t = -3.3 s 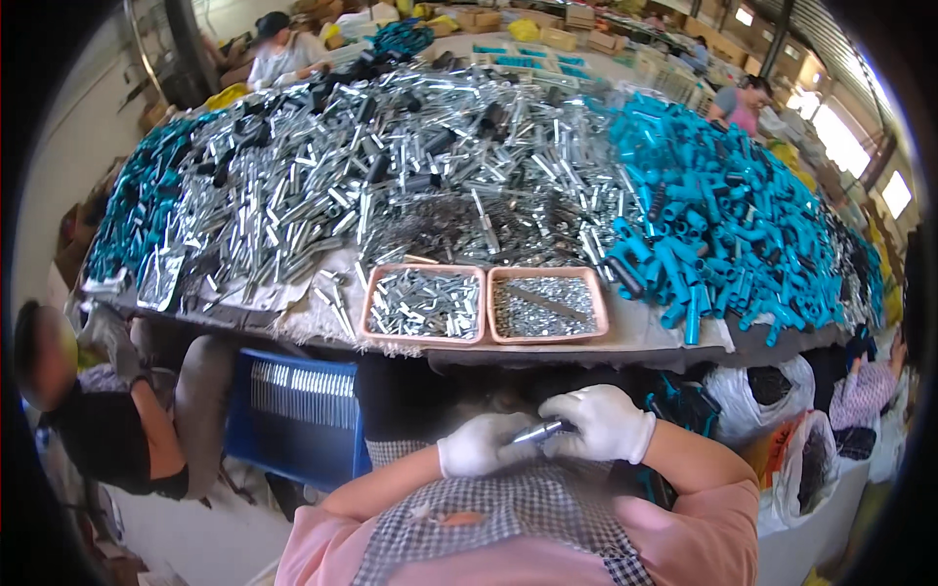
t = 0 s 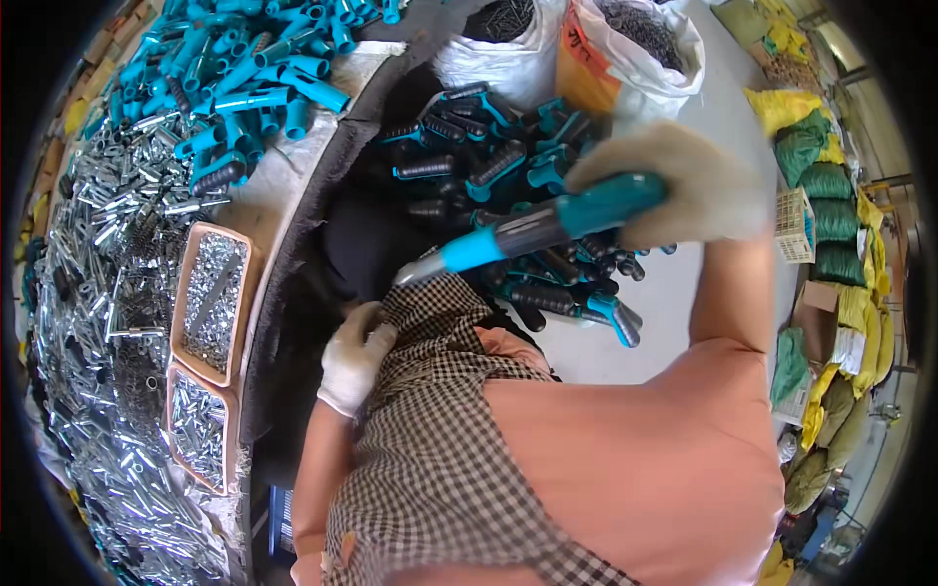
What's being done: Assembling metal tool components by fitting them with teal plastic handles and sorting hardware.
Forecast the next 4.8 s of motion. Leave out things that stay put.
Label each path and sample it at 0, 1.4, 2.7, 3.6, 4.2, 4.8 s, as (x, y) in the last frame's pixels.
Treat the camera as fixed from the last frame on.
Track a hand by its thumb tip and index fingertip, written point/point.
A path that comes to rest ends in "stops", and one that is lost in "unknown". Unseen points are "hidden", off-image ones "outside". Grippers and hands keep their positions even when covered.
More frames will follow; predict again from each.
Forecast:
teal and black tool with metal tip: (535, 229) (525, 159) hidden hidden hidden hidden
metal tube body with black end: hidden hidden (145, 321) (246, 418) (234, 366) (256, 317)
left hand: (364, 328)/(373, 313) (387, 349)/(386, 342) (214, 442)/(212, 429) (195, 487)/(169, 482) (214, 384)/(212, 378) (139, 350)/(132, 348)
right hand: (621, 237)/(571, 189) (546, 180)/(540, 134) (165, 341)/(166, 312) (225, 416)/(231, 410) (236, 368)/(222, 359) (279, 320)/(260, 307)

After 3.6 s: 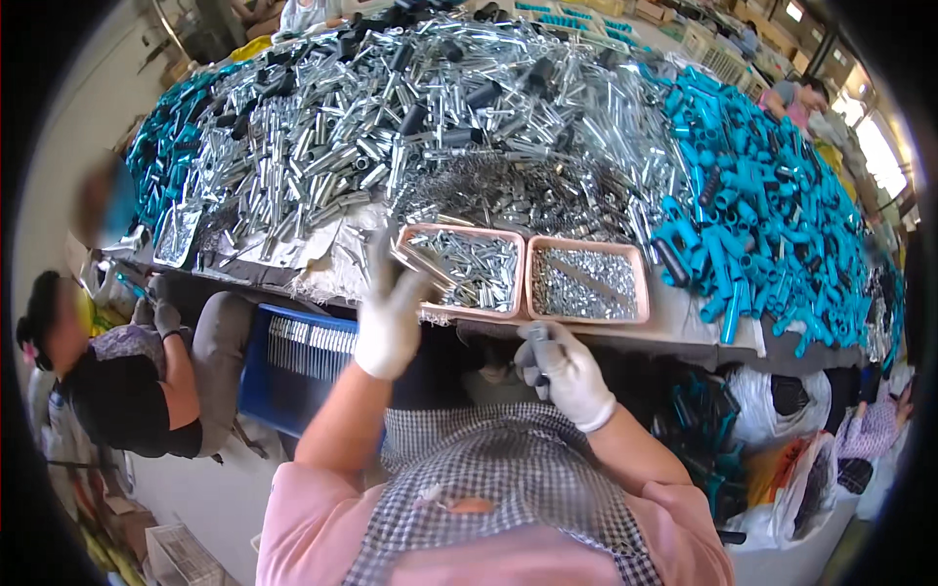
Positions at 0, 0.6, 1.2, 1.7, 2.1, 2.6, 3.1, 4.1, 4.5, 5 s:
metal tube body with black end: (539, 356) (581, 339) (610, 346) (598, 349) (600, 335) (546, 264) (547, 266) (538, 411) (522, 413) (511, 422)
small dark coil spring: hidden hidden hidden (474, 243) (478, 246) (497, 270) (461, 259) hidden hidden hidden
left hand: (414, 271)/(403, 230) (571, 325)/(554, 309) (517, 191)/(512, 178) (478, 250)/(469, 229) (485, 258)/(484, 228) (515, 283)/(514, 254) (484, 262)/(476, 232) (536, 430)/(527, 405) (521, 428)/(507, 413) (511, 438)/(504, 430)
right hand: (549, 340)/(528, 331) (586, 344)/(575, 320) (619, 371)/(615, 345) (605, 374)/(608, 351) (603, 361)/(604, 341) (541, 285)/(534, 278) (534, 290)/(535, 287) (542, 418)/(531, 382) (530, 416)/(511, 383) (526, 435)/(499, 396)

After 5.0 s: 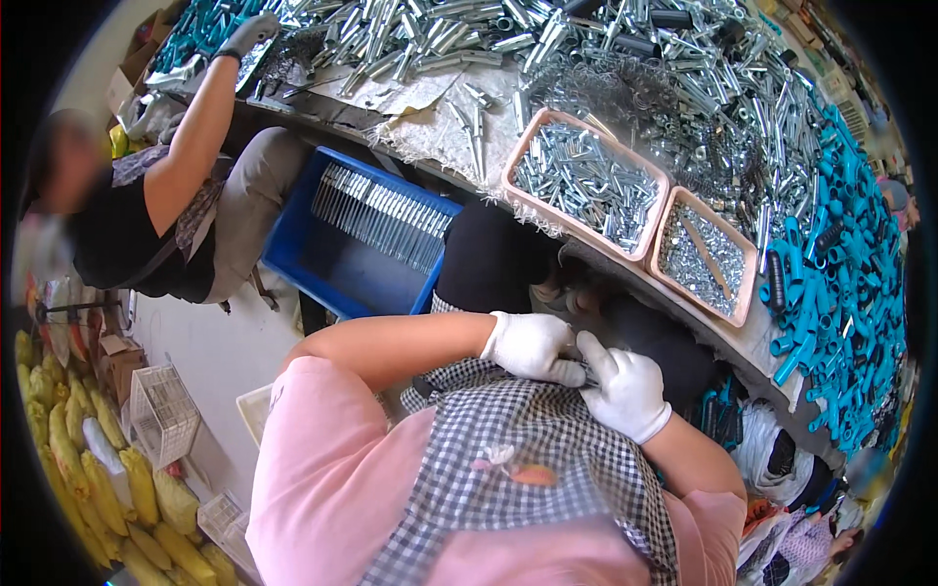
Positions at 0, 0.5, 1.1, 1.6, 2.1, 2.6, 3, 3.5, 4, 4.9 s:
metal tube body with black end: (580, 368) (594, 339) (602, 333) (590, 337) (601, 343) (602, 360) (615, 363) (621, 368) (628, 360) (690, 390)
thin metal plunger rod: hidden hidden hidden hidden (376, 199) (533, 280) (581, 319) (592, 331) hidden hidden
left hand: (579, 388)/(567, 373) (568, 317)/(568, 283) (366, 199)/(360, 199) (364, 196)/(362, 196) (393, 204)/(394, 209) (530, 257)/(521, 232) (572, 290)/(580, 298) (586, 309)/(589, 323) (606, 315)/(612, 322) (781, 248)/(798, 236)
right hand: (587, 387)/(580, 335) (583, 359)/(593, 316) (600, 355)/(605, 335) (586, 360)/(599, 337) (596, 366)/(613, 340) (601, 379)/(616, 357) (611, 383)/(625, 361) (614, 390)/(630, 366) (616, 385)/(641, 353) (680, 409)/(692, 389)

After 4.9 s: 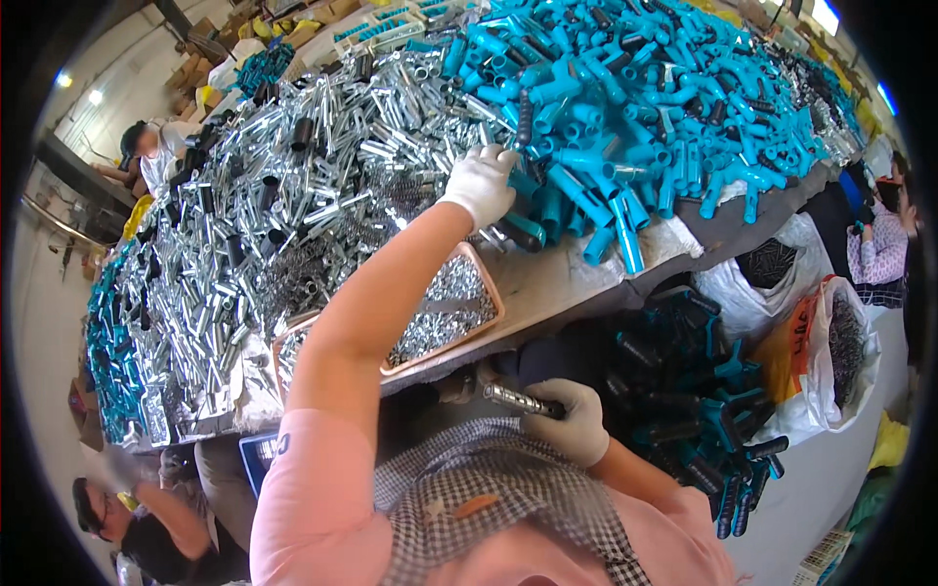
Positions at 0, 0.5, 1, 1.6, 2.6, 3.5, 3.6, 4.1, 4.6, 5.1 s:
metal tube body with black end: (523, 401) (530, 393) (490, 431) hidden hidden hidden hidden hidden hidden hidden
teal slotted plastic handle: hidden (476, 188) (430, 430) (427, 446) (420, 433) (454, 440) (451, 439) (405, 400) (393, 400) (420, 406)
small metal pin: hidden hidden hidden hidden (367, 423) (379, 431) (381, 431) (389, 436) hidden hidden
left hand: (508, 191)/(511, 161) (468, 222)/(462, 170) (409, 452)/(416, 415) (409, 456)/(416, 425) (358, 417)/(354, 412) (433, 443)/(423, 436) (428, 438)/(420, 431) (399, 441)/(374, 444) (394, 431)/(381, 435) (412, 438)/(398, 428)
right hand: (528, 424)/(526, 398) (537, 414)/(538, 389) (488, 449)/(490, 421) (433, 466)/(433, 437) (432, 453)/(436, 428) (446, 455)/(448, 435) (444, 448)/(442, 429) (432, 402)/(422, 445) (440, 392)/(431, 440) (456, 375)/(464, 438)

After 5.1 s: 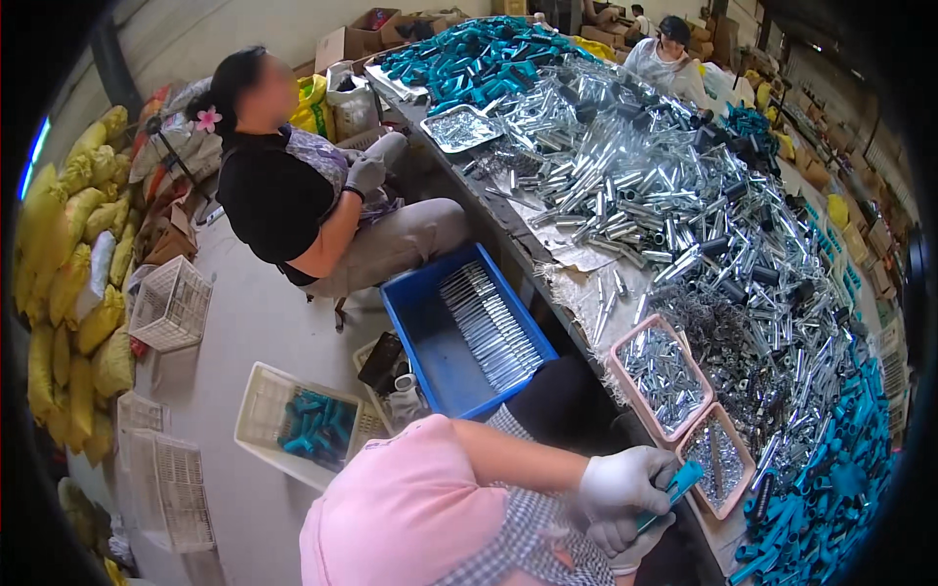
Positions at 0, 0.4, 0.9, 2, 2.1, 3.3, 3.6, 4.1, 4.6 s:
teal slotted plastic handle: (668, 495) (666, 484) (655, 471) (714, 541) (720, 545) (623, 520) (626, 517) (609, 513) (616, 509)
left hand: (663, 509)/(658, 489) (671, 493)/(682, 471) (662, 475)/(666, 470) (620, 516)/(664, 489) (626, 518)/(664, 491) (600, 524)/(614, 504) (603, 521)/(618, 500) (596, 519)/(608, 499) (658, 399)/(656, 385)
right hand: (680, 504)/(636, 530) (667, 512)/(627, 518) (660, 505)/(619, 523) (687, 561)/(715, 556) (692, 562)/(720, 559) (625, 541)/(642, 527) (628, 535)/(647, 516) (602, 537)/(623, 515) (605, 543)/(633, 520)

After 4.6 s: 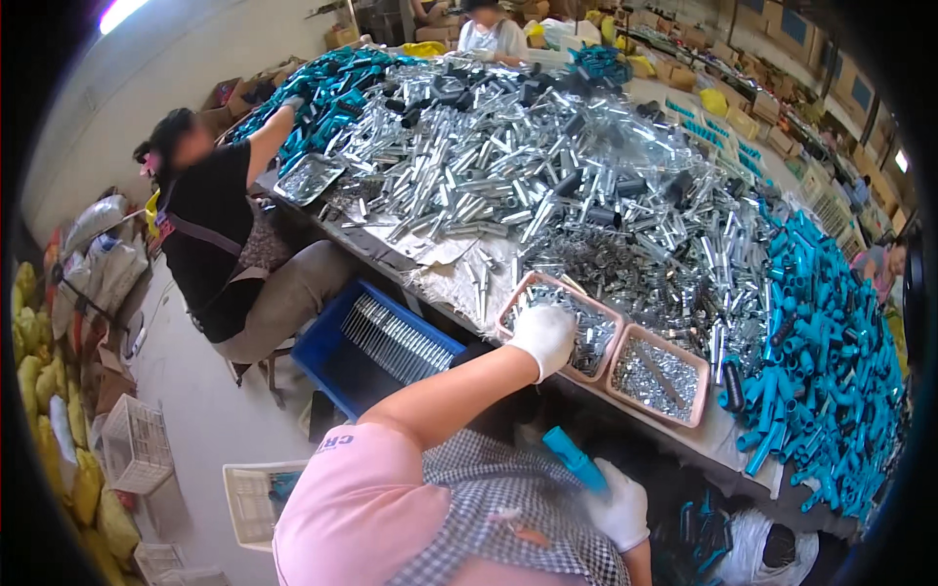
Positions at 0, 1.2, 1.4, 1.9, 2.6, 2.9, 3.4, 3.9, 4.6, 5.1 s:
teal slotted plastic handle: (575, 459) (651, 408) (663, 433) (638, 439) (629, 444) (632, 438) (619, 437) (612, 445) (595, 469) (672, 445)
left hand: (566, 342)/(558, 331) (580, 347)/(575, 341) (583, 358)/(586, 343) (618, 371)/(610, 369) (632, 379)/(626, 375) (638, 379)/(631, 372) (638, 374)/(636, 366) (606, 417)/(615, 406) (567, 457)/(592, 447) (647, 393)/(649, 377)
right hand: (582, 493)/(598, 461) (647, 440)/(639, 432) (654, 467)/(640, 450) (627, 481)/(629, 460) (624, 482)/(638, 459) (626, 477)/(642, 452) (613, 477)/(630, 454) (607, 476)/(631, 450) (593, 496)/(618, 449) (651, 482)/(677, 440)

